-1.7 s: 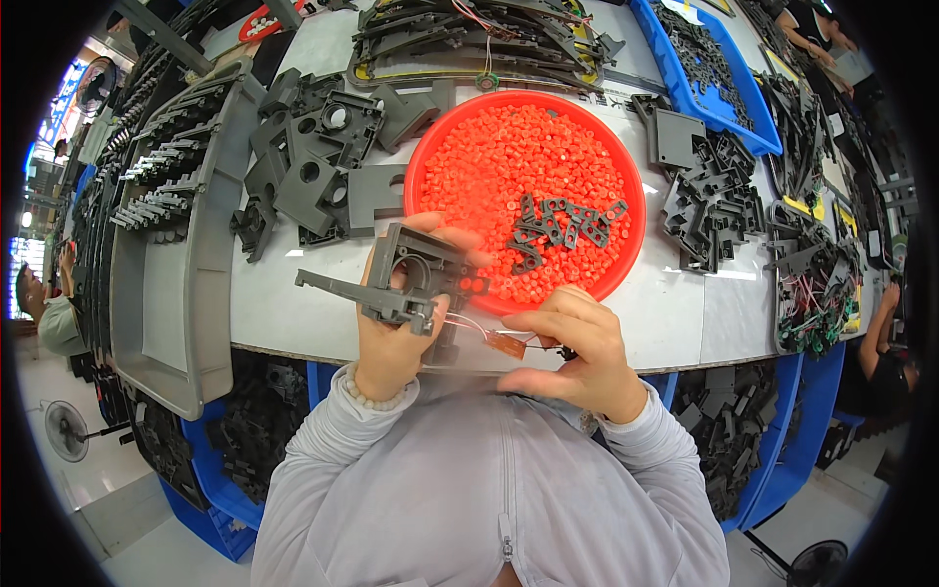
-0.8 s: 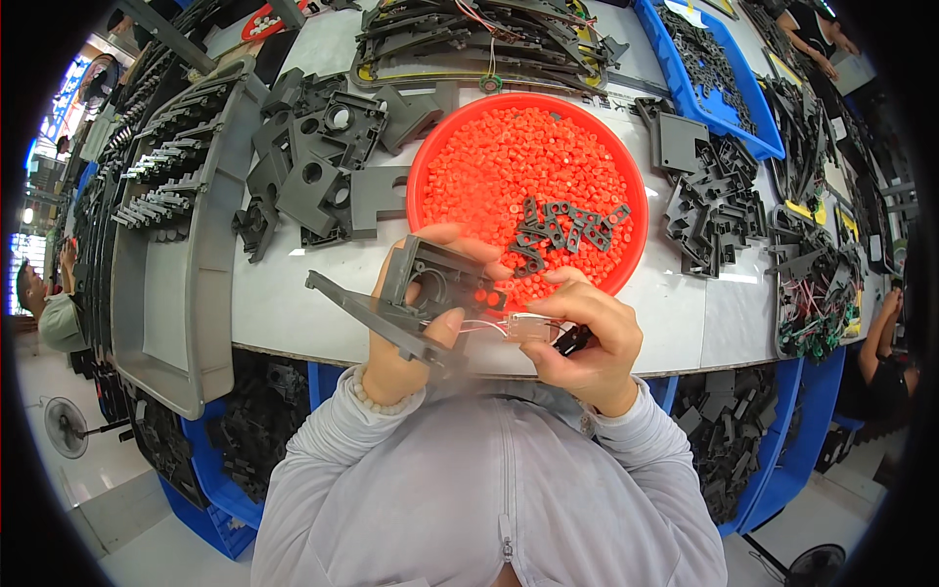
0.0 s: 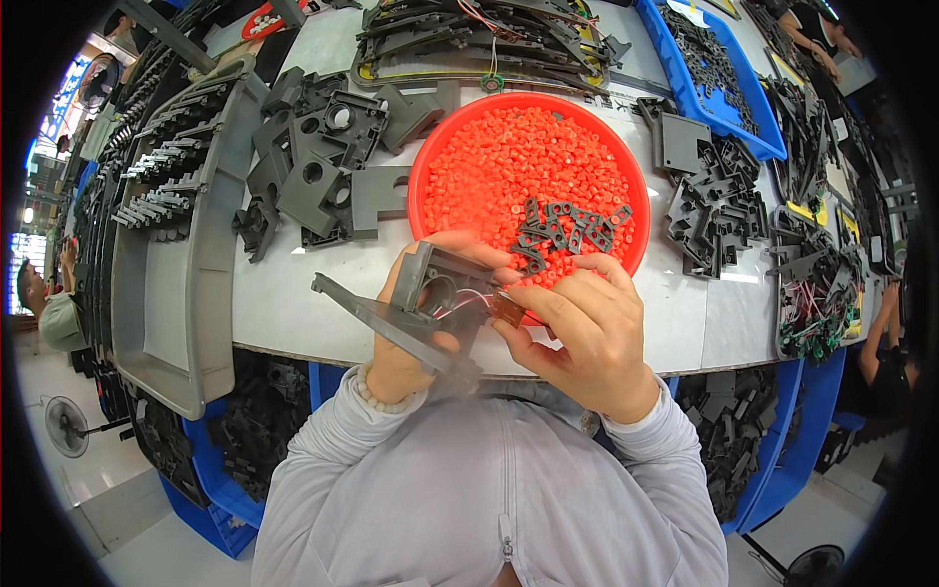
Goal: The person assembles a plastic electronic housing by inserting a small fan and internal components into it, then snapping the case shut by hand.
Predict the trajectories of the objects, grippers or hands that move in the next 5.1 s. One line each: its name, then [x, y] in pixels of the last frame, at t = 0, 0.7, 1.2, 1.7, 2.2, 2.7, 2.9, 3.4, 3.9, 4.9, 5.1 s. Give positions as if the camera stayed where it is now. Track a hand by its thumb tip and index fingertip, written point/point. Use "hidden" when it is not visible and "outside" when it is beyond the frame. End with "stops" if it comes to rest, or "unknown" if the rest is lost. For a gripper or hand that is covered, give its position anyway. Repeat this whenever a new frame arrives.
dark gray housing with lever arm and wired components: [437, 308] [445, 321] [452, 322] [469, 319] [453, 310] [464, 298] [464, 303] [465, 306] [461, 285] [434, 268] [443, 272]
left hand: [452, 345]/[469, 234] [446, 380]/[469, 238] [462, 391]/[469, 240] [493, 377]/[482, 245] [438, 360]/[471, 231] [460, 334]/[485, 234] [456, 358]/[498, 246] [438, 331]/[504, 259] [471, 271]/[492, 241] [442, 254]/[455, 202] [443, 254]/[453, 200]
right hand: [515, 321]/[522, 302] [507, 328]/[523, 312] [501, 325]/[513, 295] [517, 323]/[524, 293] [561, 303]/[545, 280] [518, 385]/[493, 368] [506, 345]/[487, 314] [491, 313]/[488, 288] [513, 286]/[509, 263] [587, 303]/[588, 287] [584, 294]/[595, 269]

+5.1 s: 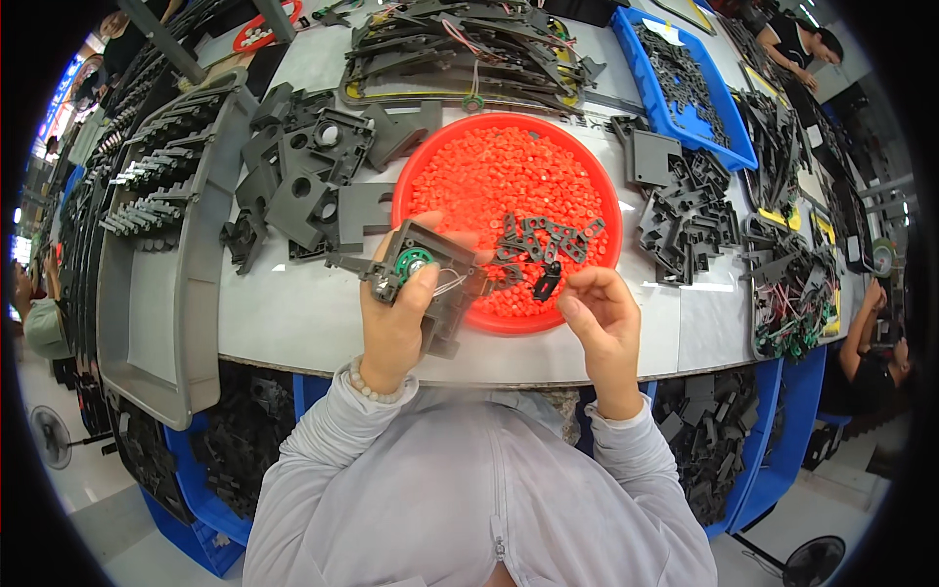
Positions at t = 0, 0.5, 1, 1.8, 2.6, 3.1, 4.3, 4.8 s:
dark gray housing with lever arm and wired components: [428, 282] [430, 286] [441, 294] [448, 295] [443, 294] [440, 295] [465, 284] [475, 292]
dark gray housing cover: hidden hidden hidden hidden hidden hidden [657, 246] [630, 309]
left hand: [428, 264]/[437, 215] [443, 273]/[440, 219] [453, 280]/[447, 225] [458, 282]/[450, 232] [449, 278]/[449, 234] [457, 286]/[449, 236] [451, 257]/[471, 230] [472, 268]/[489, 237]
right hand: [561, 302]/[570, 278] [507, 327]/[511, 327] [486, 327]/[484, 343] [481, 330]/[477, 338] [473, 348]/[493, 271] [473, 345]/[472, 292] [651, 259]/[660, 235] [653, 314]/[664, 294]

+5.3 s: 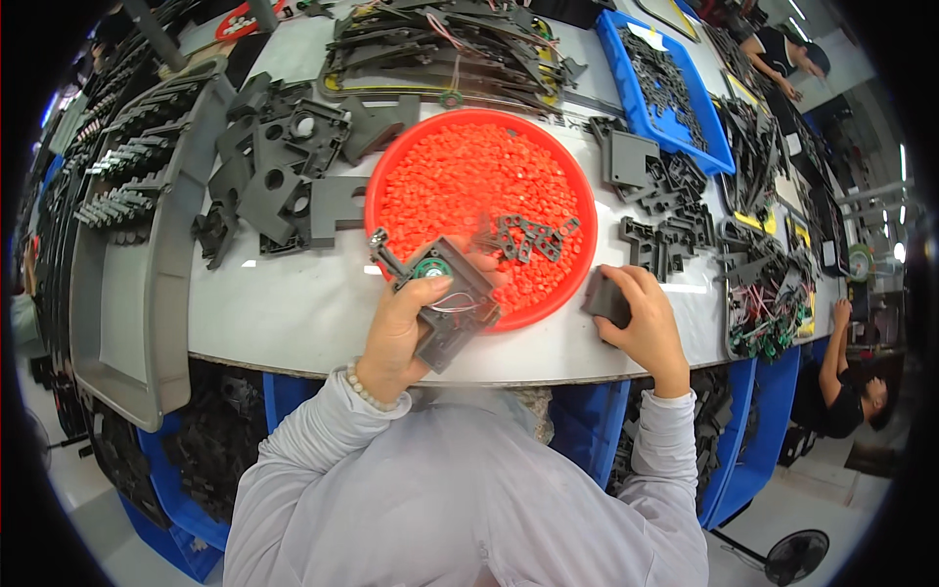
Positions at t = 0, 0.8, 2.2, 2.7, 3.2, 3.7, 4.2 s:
dark gray housing cover: [606, 298] [591, 322] [512, 361] [483, 365] [490, 359] [501, 351] [596, 319]
left hand: [437, 277]/[460, 240] [369, 260]/[468, 235] [347, 300]/[462, 256] [364, 296]/[468, 253] [357, 289]/[474, 250] [353, 290]/[476, 253] [343, 285]/[453, 249]
right hand: [612, 316]/[614, 270] [579, 339]/[603, 267] [511, 423]/[514, 294] [487, 412]/[481, 310] [489, 416]/[493, 299] [502, 398]/[496, 284] [590, 345]/[599, 273]

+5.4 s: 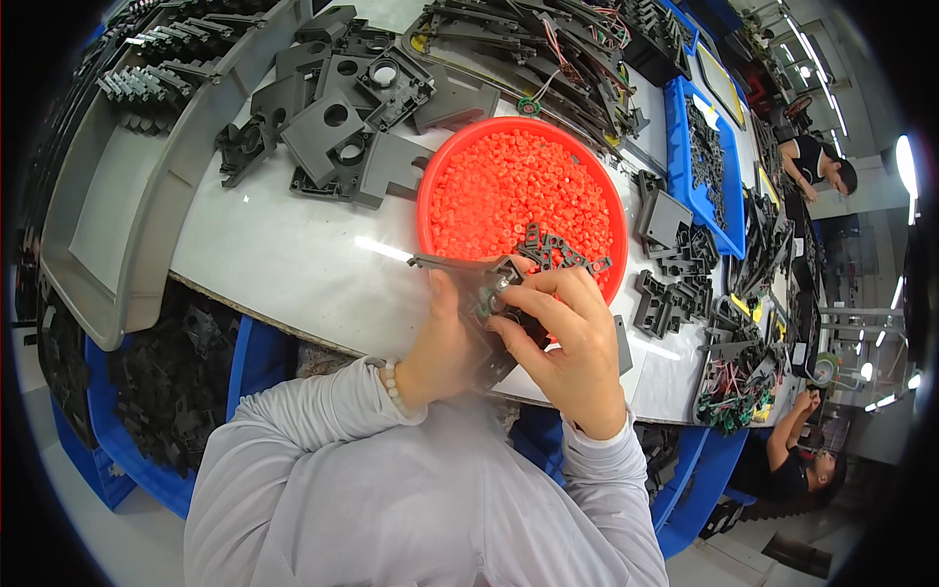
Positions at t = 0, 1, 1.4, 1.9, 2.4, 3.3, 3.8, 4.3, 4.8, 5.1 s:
dark gray housing cover: [622, 346] [622, 346] [622, 346] [622, 346] [610, 344] [521, 329] [517, 330] [517, 321] stops
right hand: [501, 324]/[509, 293] [503, 317]/[507, 296] [506, 316]/[512, 289] [578, 328]/[585, 303] [600, 359]/[626, 326] [516, 362]/[537, 276] [510, 354]/[524, 269] [495, 342]/[518, 267] [482, 399]/[552, 266] [501, 393]/[551, 289]

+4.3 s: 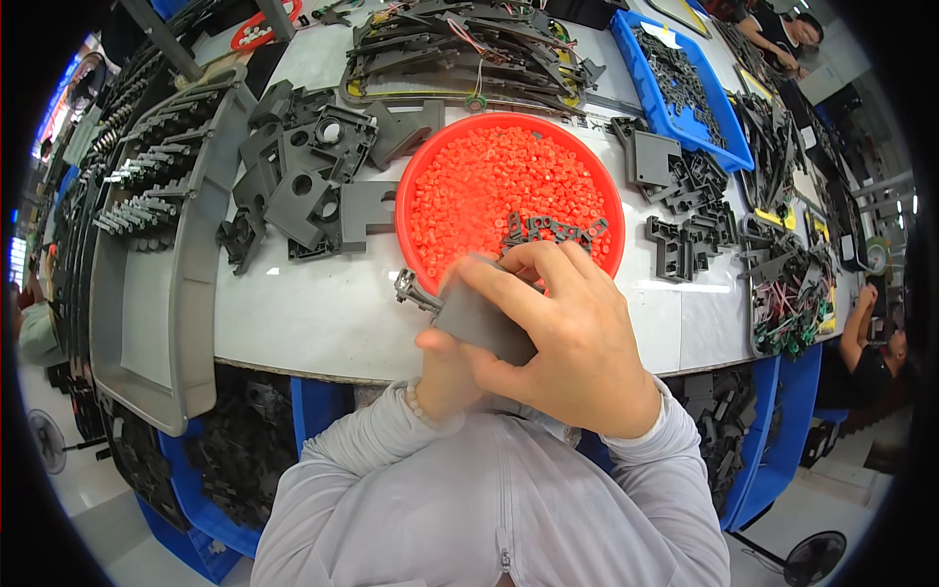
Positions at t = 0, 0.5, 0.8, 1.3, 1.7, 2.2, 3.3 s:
dark gray housing with lever arm and wired components: [469, 316] [471, 315] [469, 316] [460, 312] [461, 314] [453, 295] [497, 299]
dark gray housing cover: [484, 318] [484, 315] [493, 316] [495, 322] [491, 324] [466, 294] [486, 302]
left hand: [478, 303]/[511, 266] [393, 321]/[511, 255] [452, 329]/[495, 256] [469, 353]/[493, 242] [465, 348]/[491, 244] [367, 302]/[478, 241] [406, 312]/[457, 214]
right hand: [487, 342]/[476, 267] [492, 398]/[505, 255] [511, 388]/[518, 276] [530, 344]/[511, 268] [526, 340]/[506, 266] [482, 383]/[522, 246] [496, 308]/[481, 277]

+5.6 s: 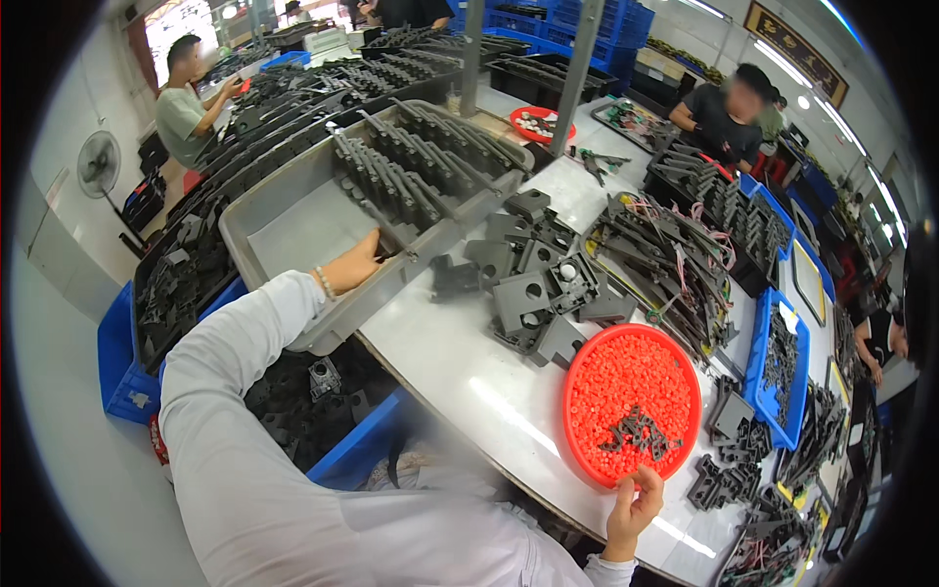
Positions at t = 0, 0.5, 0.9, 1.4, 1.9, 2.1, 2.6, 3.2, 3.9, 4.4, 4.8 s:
dark gray lever arm with wires: hidden hidden hidden [696, 240] [679, 220] [685, 225] [764, 210] [845, 314] [796, 491] [757, 508] [718, 496]
left hand: [399, 261]/[391, 231] [319, 263]/[339, 226] [496, 367]/[517, 336] [547, 368]/[556, 342] [549, 374]/[557, 351] [550, 376]/[557, 351] [537, 409]/[563, 354] outside [306, 571]/outside [536, 349]/[571, 320] [548, 361]/[573, 316]
right hand: [625, 481]/[638, 469] [654, 491]/[666, 481] [696, 470]/[701, 465] [708, 256]/[709, 246] [691, 234]/[697, 223] [698, 238]/[700, 227] [775, 226]/[771, 223] [837, 340]/[832, 335] [777, 510]/[775, 494] [744, 522]/[728, 516] [712, 505]/[693, 503]

